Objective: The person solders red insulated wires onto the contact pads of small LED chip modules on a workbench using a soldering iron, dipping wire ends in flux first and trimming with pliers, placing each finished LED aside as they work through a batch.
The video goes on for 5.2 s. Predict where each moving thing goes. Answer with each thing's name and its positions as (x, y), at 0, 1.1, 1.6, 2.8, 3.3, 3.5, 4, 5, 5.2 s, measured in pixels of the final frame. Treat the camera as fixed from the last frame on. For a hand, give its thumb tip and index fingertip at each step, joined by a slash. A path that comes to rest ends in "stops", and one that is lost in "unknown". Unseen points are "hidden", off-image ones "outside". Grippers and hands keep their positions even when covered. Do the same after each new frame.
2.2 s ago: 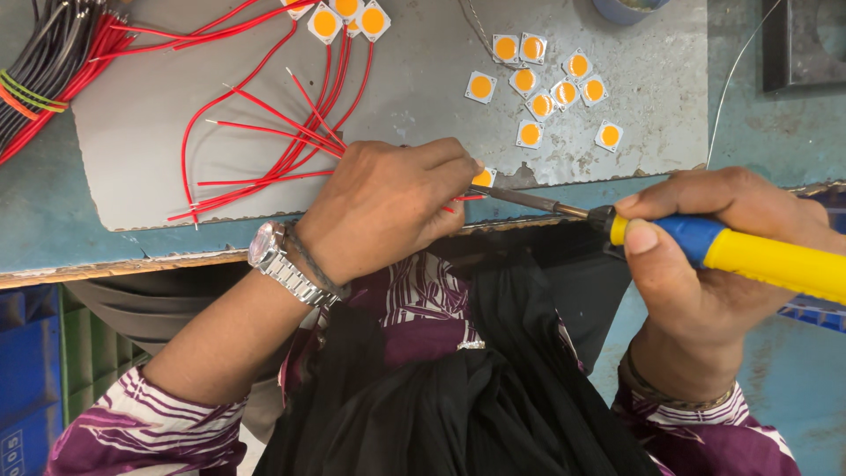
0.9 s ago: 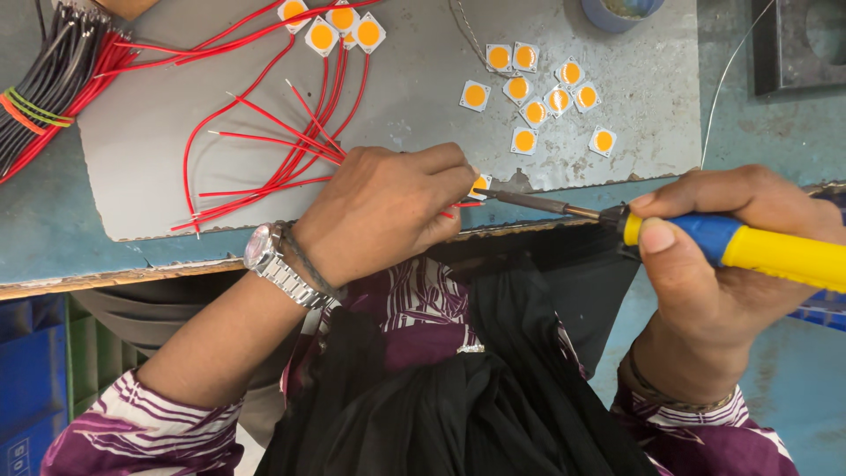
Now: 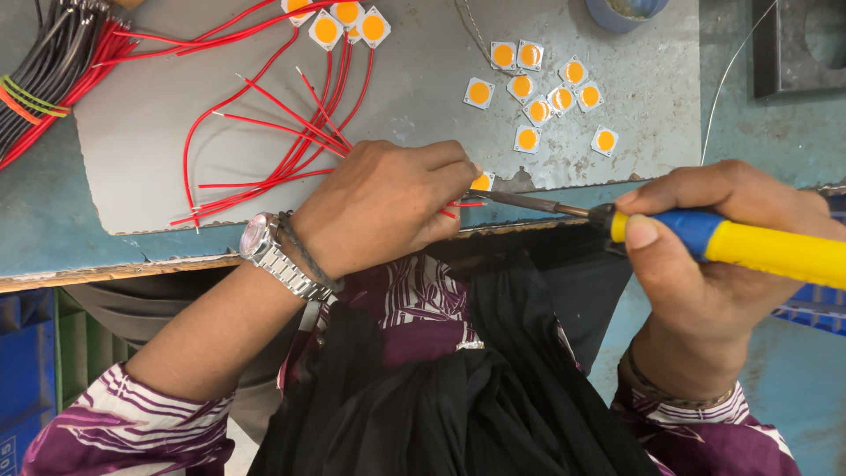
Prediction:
yellow and blue soldering iron: (668, 231) (666, 222) (706, 195) (553, 96) (546, 85) (545, 72) (544, 80) (670, 181) (657, 168)
small bunch of red wires: (344, 149) (346, 148) (346, 146) (288, 171) (290, 162) (293, 155) (320, 112) stops
square LED chip with orange centre: (481, 182) (482, 183) (479, 180) (405, 37) stops
square LED chip with orange centre: (478, 93) (478, 93) (478, 93) (478, 93) (478, 93) (489, 101) (480, 113) (470, 120) (467, 119)
left hand: (449, 209)/(453, 184) (450, 208)/(455, 182) (451, 207)/(455, 181) (423, 136)/(421, 111) (421, 145)/(419, 133) (426, 139)/(421, 123) (446, 147)/(441, 125) (447, 165)/(458, 112) (447, 167)/(458, 114)
right hand: (641, 211)/(649, 203) (640, 205)/(647, 198) (701, 191)/(703, 190) (517, 138)/(530, 92) (506, 136)/(525, 81) (488, 131)/(522, 61) (483, 135)/(524, 72) (674, 182)/(684, 163) (646, 165)/(657, 149)

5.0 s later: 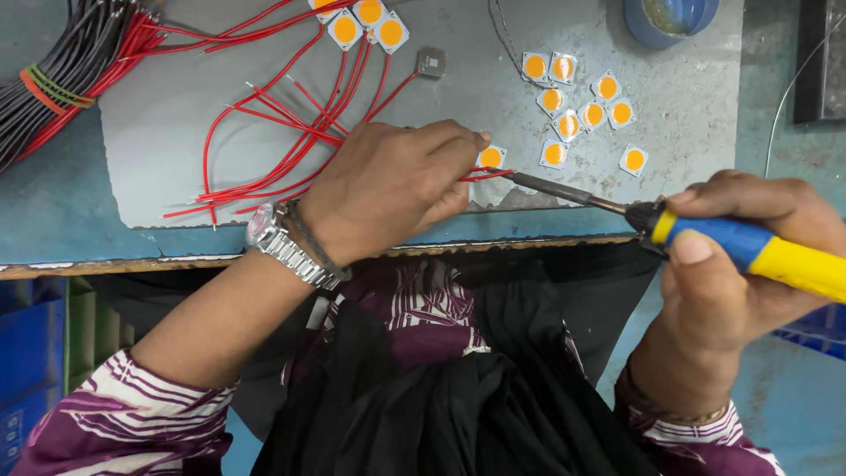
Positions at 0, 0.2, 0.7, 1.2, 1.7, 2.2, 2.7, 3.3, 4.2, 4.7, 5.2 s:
yellow and blue soldering iron: (694, 235) (682, 223) (667, 221) (676, 224) (663, 221) (687, 233) (805, 210) (763, 148) (728, 161) (730, 155) (712, 150)
left hand: (463, 194)/(479, 143) (463, 196)/(479, 144) (463, 192)/(477, 144) (464, 192)/(462, 159) (462, 186)/(457, 164) (462, 194)/(461, 162) (458, 194)/(464, 163) (457, 193)/(460, 160) stops
right hand: (699, 240)/(710, 216) (671, 221)/(683, 201) (649, 218)/(660, 201) (651, 215)/(662, 195) (641, 213)/(654, 196) (679, 222)/(681, 204) outside/(839, 193) (766, 138)/(757, 130) (739, 149)/(733, 144) (743, 148)/(738, 142) (709, 140)/(704, 136)

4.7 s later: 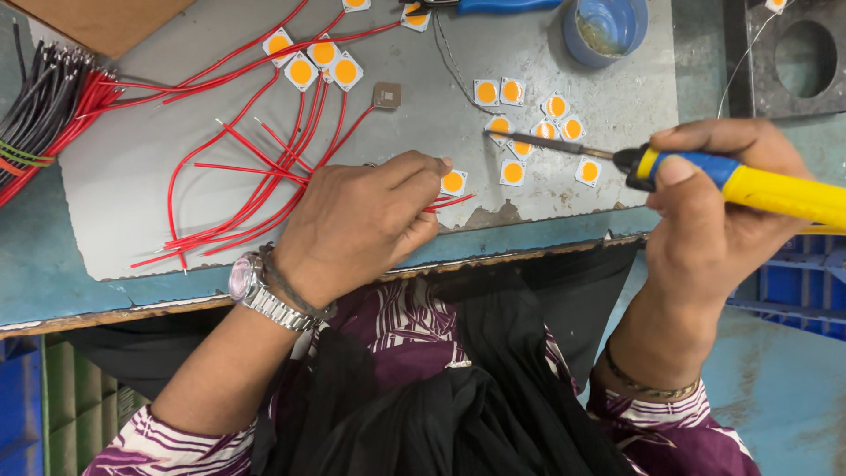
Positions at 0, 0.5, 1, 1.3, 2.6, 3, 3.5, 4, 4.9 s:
yellow and blue soldering iron: (671, 168) (654, 167) (683, 149) (666, 149) (759, 136) (795, 189) (772, 209) (587, 156) (531, 169)
small bunch of red wires: (307, 176) (307, 175) (306, 179) (305, 181) (304, 181) (304, 183) (249, 217) (293, 183) (311, 178)
square LED chip with orange centre: (452, 182) (454, 182) (454, 180) (454, 181) (452, 182) (445, 185) (345, 14) outside outside
square LED chip with orange centre: (513, 172) (513, 172) (513, 172) (513, 172) (513, 172) (513, 172) (513, 172) (513, 172) (469, 198)
left hand: (433, 215)/(430, 183) (433, 217)/(430, 183) (430, 215)/(430, 182) (429, 215)/(431, 181) (429, 216)/(431, 184) (425, 210)/(417, 195) (369, 127)/(363, 108) (420, 208)/(415, 194) (428, 238)/(426, 212)
right hand: (681, 162)/(678, 156) (650, 158)/(646, 153) (692, 143)/(688, 134) (664, 143)/(656, 135) (761, 143)/(760, 128) (799, 185)/(797, 175) (792, 239)/(793, 196) (539, 190)/(569, 162) (485, 212)/(520, 176)

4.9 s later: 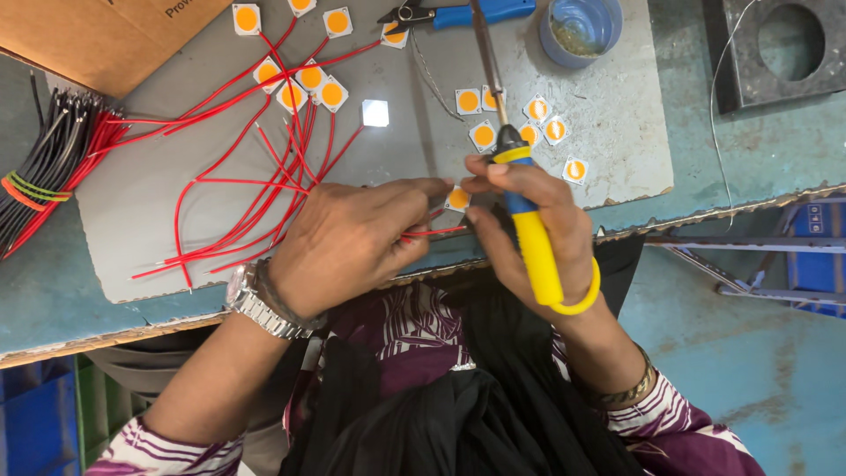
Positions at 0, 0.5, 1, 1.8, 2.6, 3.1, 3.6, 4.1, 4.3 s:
yellow and blue soldering iron: (516, 165) (717, 195) (650, 236) (621, 235) (620, 227) (615, 223) (687, 162) (529, 108) (530, 125)
small bunch of red wires: (304, 189) (315, 178) (316, 177) (317, 177) (317, 178) (316, 175) (304, 173) (222, 193) (243, 186)
square LED chip with orange centre: (459, 198) (458, 191) (458, 187) (458, 187) (456, 185) (455, 182) (449, 179) (387, 57) (387, 57)
square LED chip with orange centre: (482, 135) (482, 135) (482, 135) (482, 135) (482, 135) (482, 135) (482, 135) (459, 136) (443, 164)
left hand: (421, 239)/(417, 214) (422, 235)/(424, 199) (422, 229)/(422, 198) (424, 230)/(422, 200) (424, 233)/(425, 203) (423, 227)/(425, 200) (418, 218)/(415, 182) (348, 138)/(350, 100) (377, 168)/(375, 127)
right hand: (476, 211)/(503, 173) (736, 243)/(755, 176) (658, 233)/(669, 216) (597, 226)/(617, 210) (602, 224)/(621, 205) (598, 215)/(614, 195) (705, 182)/(720, 136) (495, 170)/(496, 132) (481, 179)/(491, 135)

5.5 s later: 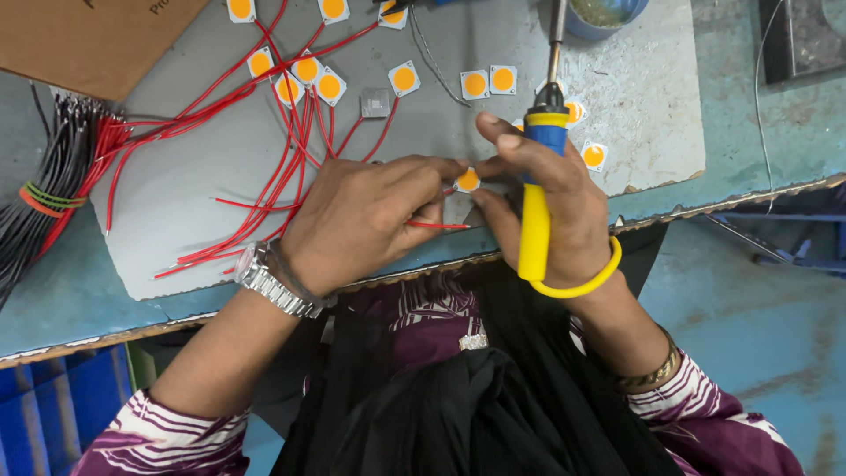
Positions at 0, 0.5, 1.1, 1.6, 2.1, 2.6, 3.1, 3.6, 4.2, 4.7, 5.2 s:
yellow and blue soldering iron: (546, 130) (755, 221) (639, 229) (641, 229) (654, 218) (635, 227) (681, 216) (602, 125) (531, 118) (524, 130) (516, 135)
small bunch of red wires: (296, 209) (300, 197) (301, 194) (303, 194) (301, 197) (300, 200) (300, 199) (234, 195) (254, 188) (276, 191) (297, 196)
square LED chip with orange centre: (467, 178) (465, 173) (468, 167) (468, 169) (469, 169) (470, 172) (468, 173) (343, 21) (371, 53) stops
square LED chip with orange centre: (519, 131) (519, 131) (519, 131) (519, 131) (519, 131) (519, 131) (519, 131) (519, 131) (474, 169) (472, 183) (468, 188)
left hand: (443, 215)/(442, 186) (443, 218)/(442, 174) (445, 213)/(449, 160) (447, 214)/(449, 167) (446, 215)/(442, 180) (444, 219)/(445, 180) (439, 220)/(442, 183) (366, 119)/(358, 91) (391, 161)/(389, 124) (416, 199)/(416, 185) (434, 220)/(427, 200)
right hand: (484, 188)/(514, 144) (762, 239)/(781, 199) (633, 230)/(652, 214) (641, 227)/(657, 205) (654, 218)/(674, 194) (623, 226)/(641, 201) (687, 214)/(701, 193) (579, 173)/(594, 134) (486, 182)/(516, 135) (475, 198)/(504, 151) (480, 196)/(494, 158)

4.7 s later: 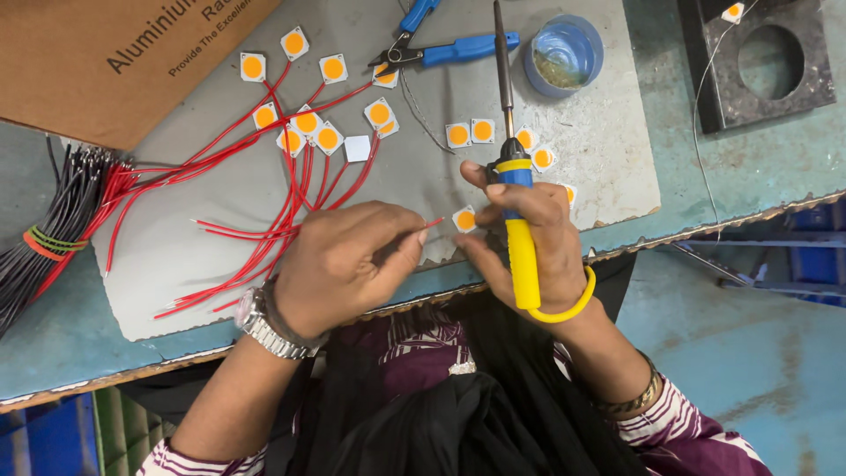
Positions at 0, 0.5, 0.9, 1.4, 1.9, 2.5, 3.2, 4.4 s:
yellow and blue soldering iron: (514, 175) (508, 179) (565, 200) (665, 279) (631, 272) (620, 291) (623, 287) (685, 281)
small bunch of red wires: (291, 233) (307, 236) (318, 227) stops
left hand: (420, 237)/(420, 225) (435, 256)/(429, 237) (436, 246)/(433, 225) (439, 252)/(433, 231) (438, 253)/(433, 229) (441, 257)/(433, 233) stops
right hand: (472, 234)/(500, 194) (476, 232)/(492, 201) (550, 241)/(574, 195) (680, 274)/(680, 251) (618, 273)/(626, 254) (602, 281)/(610, 256) (610, 279)/(620, 257) (691, 282)/(699, 261)

